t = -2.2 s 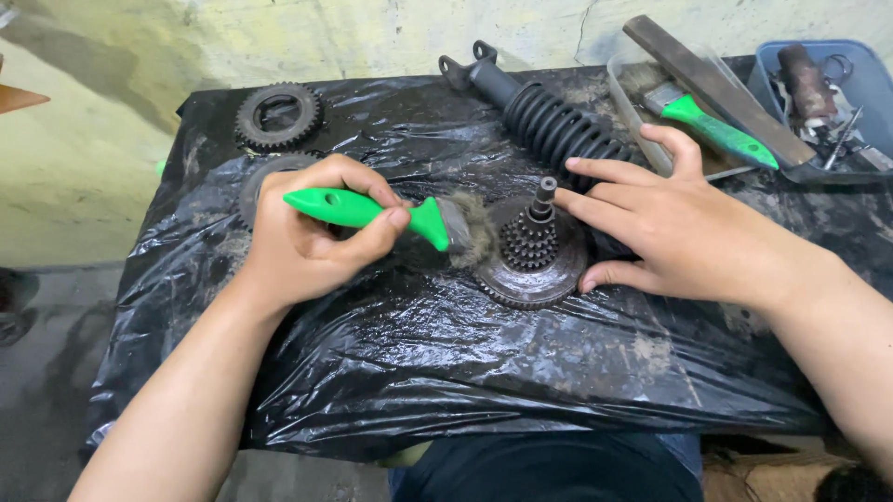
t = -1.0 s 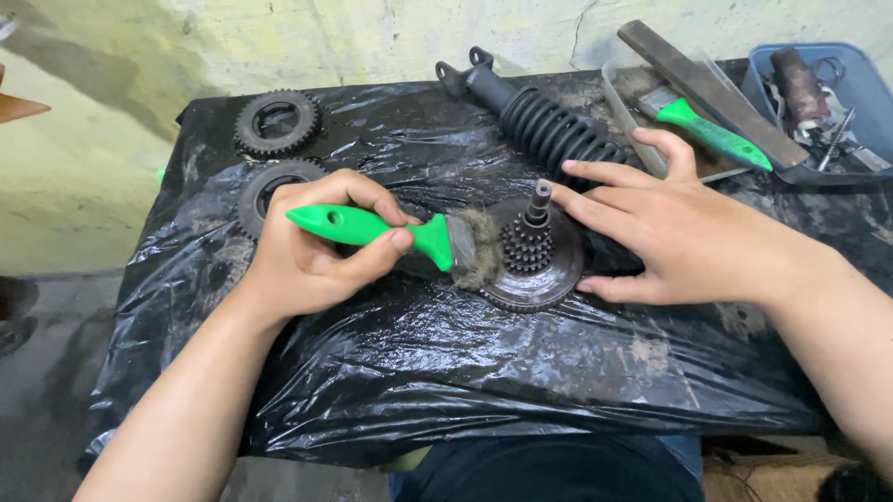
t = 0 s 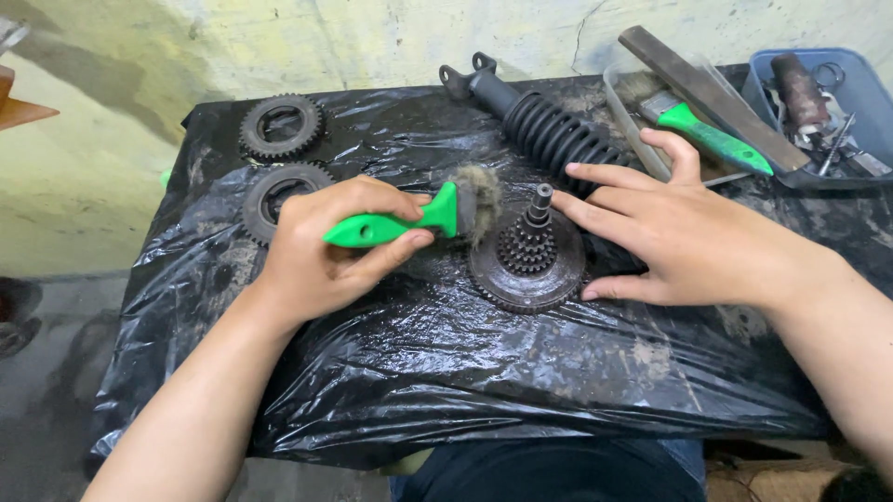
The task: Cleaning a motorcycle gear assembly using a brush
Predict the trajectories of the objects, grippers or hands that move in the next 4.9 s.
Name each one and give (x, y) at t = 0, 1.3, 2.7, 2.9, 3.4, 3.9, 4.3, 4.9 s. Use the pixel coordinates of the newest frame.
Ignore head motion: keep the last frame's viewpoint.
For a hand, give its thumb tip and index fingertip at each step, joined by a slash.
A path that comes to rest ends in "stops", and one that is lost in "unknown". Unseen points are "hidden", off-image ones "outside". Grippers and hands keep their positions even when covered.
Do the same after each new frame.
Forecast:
green-handled brush: (414, 219) (405, 237) (408, 221) (409, 224) (405, 234) (408, 247) (403, 232) (405, 233)
right hand: (591, 298)/(560, 204) (592, 267)/(549, 187) (596, 265)/(554, 184) (596, 250)/(553, 184) (596, 265)/(558, 195) (597, 258)/(555, 178) (592, 262)/(563, 208) (598, 257)/(608, 249)

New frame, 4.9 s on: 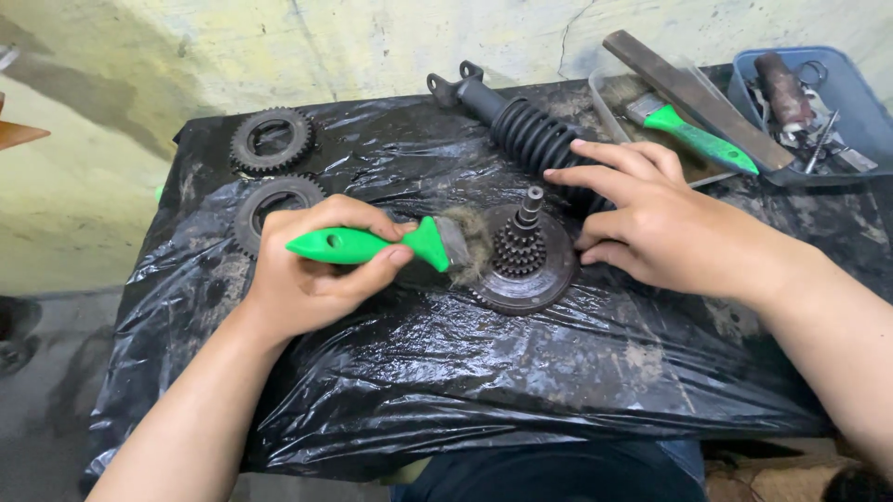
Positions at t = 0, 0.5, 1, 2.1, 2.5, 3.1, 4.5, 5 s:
right hand: (587, 261)/(596, 253) (583, 266)/(578, 239) (577, 278)/(567, 233) (576, 265)/(575, 245) (572, 300)/(598, 253) (573, 298)/(578, 226) (579, 277)/(561, 212) (581, 270)/(554, 196)

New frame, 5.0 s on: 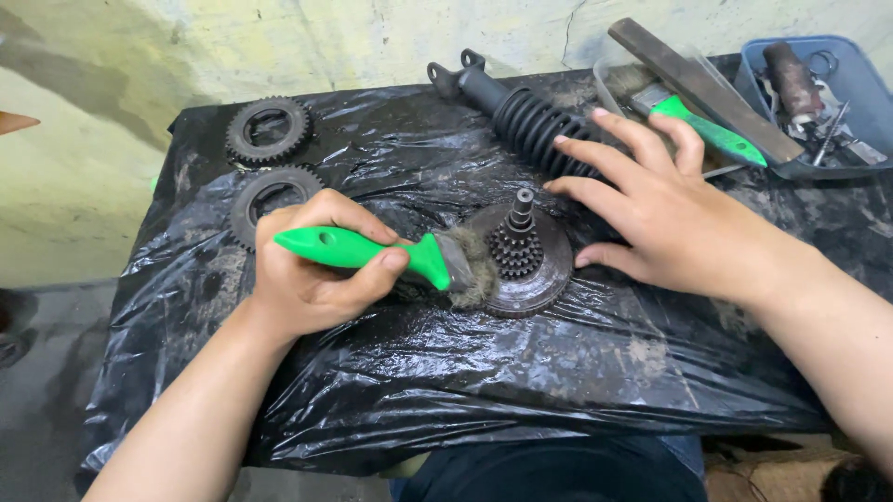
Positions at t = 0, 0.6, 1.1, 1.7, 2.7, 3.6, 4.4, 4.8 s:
green-handled brush: (386, 254) (385, 261) (385, 259) (384, 250) (377, 235) (379, 240) (378, 245) (387, 259)
left hand: (402, 250)/(383, 236) (405, 255)/(384, 245) (405, 251)/(385, 239) (402, 248)/(384, 238) (395, 225)/(375, 221) (398, 230)/(378, 227) (398, 235)/(378, 234) (410, 254)/(388, 250)
right hand: (584, 263)/(558, 186) (578, 285)/(555, 174) (579, 287)/(549, 169) (580, 286)/(545, 174) (580, 286)/(577, 240) (582, 272)/(594, 250) (586, 265)/(595, 250) (572, 304)/(606, 252)

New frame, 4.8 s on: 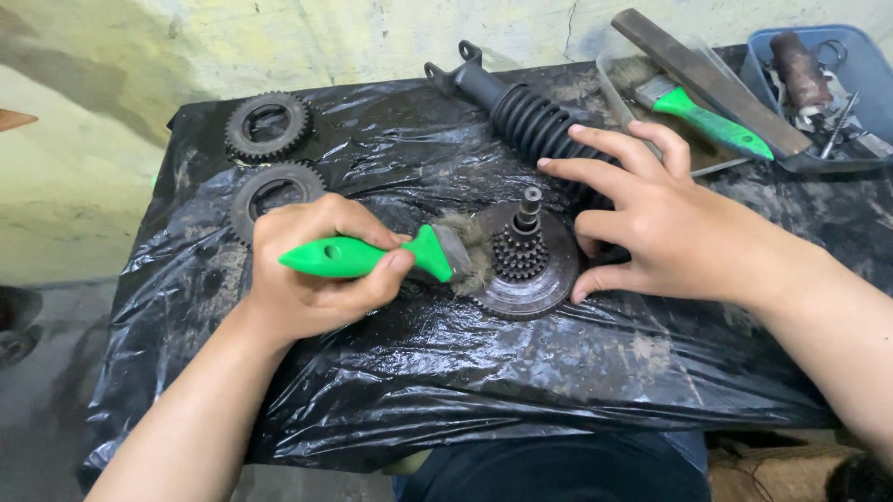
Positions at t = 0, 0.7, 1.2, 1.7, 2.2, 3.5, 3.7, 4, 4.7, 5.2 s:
green-handled brush: (386, 257) (386, 254) (378, 237) (381, 228) (386, 231) (386, 249) (374, 226) (374, 220) (375, 216) (383, 244)
left hand: (410, 251)/(388, 247) (402, 245)/(386, 240) (396, 228)/(379, 224) (394, 220)/(374, 209) (398, 229)/(378, 219) (399, 243)/(371, 235) (387, 220)/(360, 213) (389, 214)/(361, 206) (385, 209)/(357, 203) (390, 237)/(361, 226)
right hand: (574, 301)/(608, 248) (582, 286)/(601, 244) (592, 280)/(590, 233) (588, 247)/(589, 225) (581, 286)/(590, 231) (582, 281)/(585, 231) (580, 294)/(584, 231) (583, 272)/(583, 229) (579, 285)/(588, 229) (582, 273)/(584, 228)

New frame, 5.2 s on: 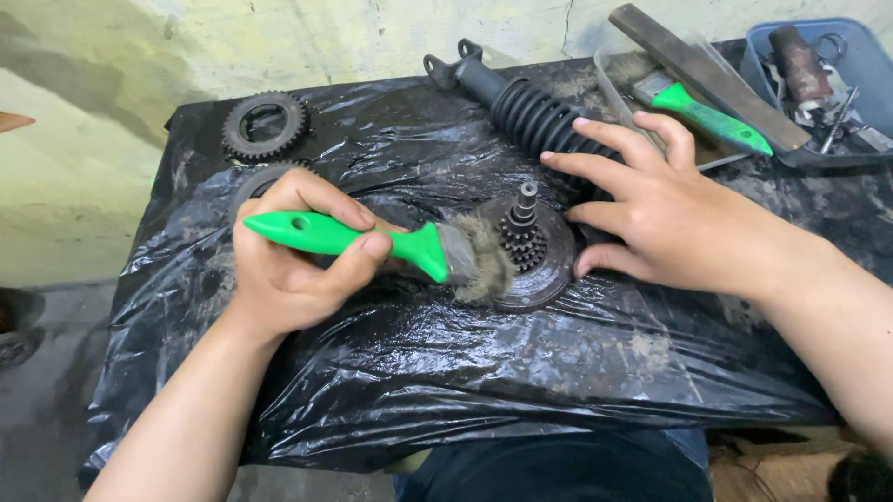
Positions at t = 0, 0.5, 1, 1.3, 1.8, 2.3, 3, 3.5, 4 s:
green-handled brush: (380, 243) (375, 227) (377, 248) (368, 231) (385, 246) (375, 226) (377, 224) (372, 235) (377, 226)
right hand: (580, 270)/(582, 225) (588, 249)/(579, 221) (575, 287)/(579, 224) (586, 254)/(581, 223) (575, 287)/(582, 223) (577, 283)/(578, 224) (588, 241)/(583, 228) (581, 276)/(586, 225) (587, 252)/(585, 228)

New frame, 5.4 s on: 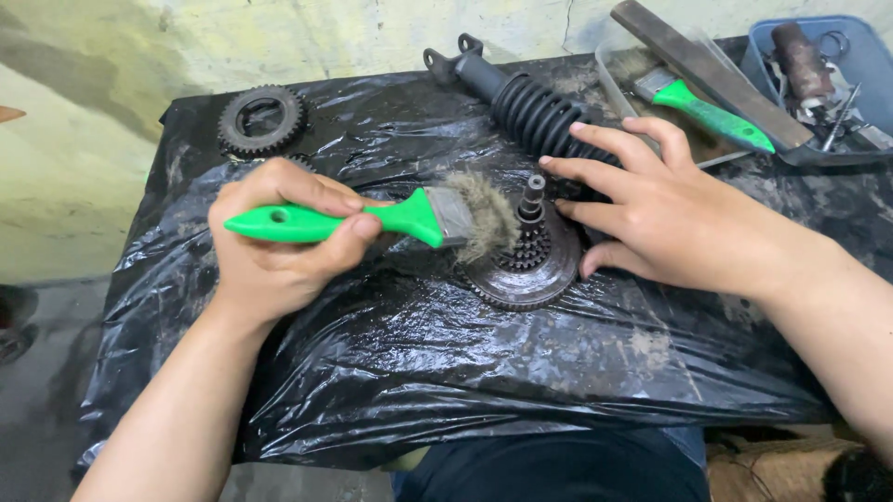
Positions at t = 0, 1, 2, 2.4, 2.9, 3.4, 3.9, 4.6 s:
green-handled brush: (371, 219) (386, 233) (374, 232) (386, 241) (380, 232) (386, 249) (380, 233) (376, 235)
left hand: (372, 217)/(343, 214) (393, 240)/(362, 236) (380, 233)/(351, 233) (398, 244)/(373, 244) (385, 238)/(357, 236) (401, 250)/(378, 250) (386, 234)/(367, 229) (383, 234)/(363, 229)
right hand: (585, 270)/(566, 209) (585, 245)/(588, 222) (589, 245)/(579, 220) (582, 281)/(578, 216) (590, 246)/(567, 211) (588, 276)/(566, 213) (584, 279)/(579, 218) (591, 248)/(565, 210)

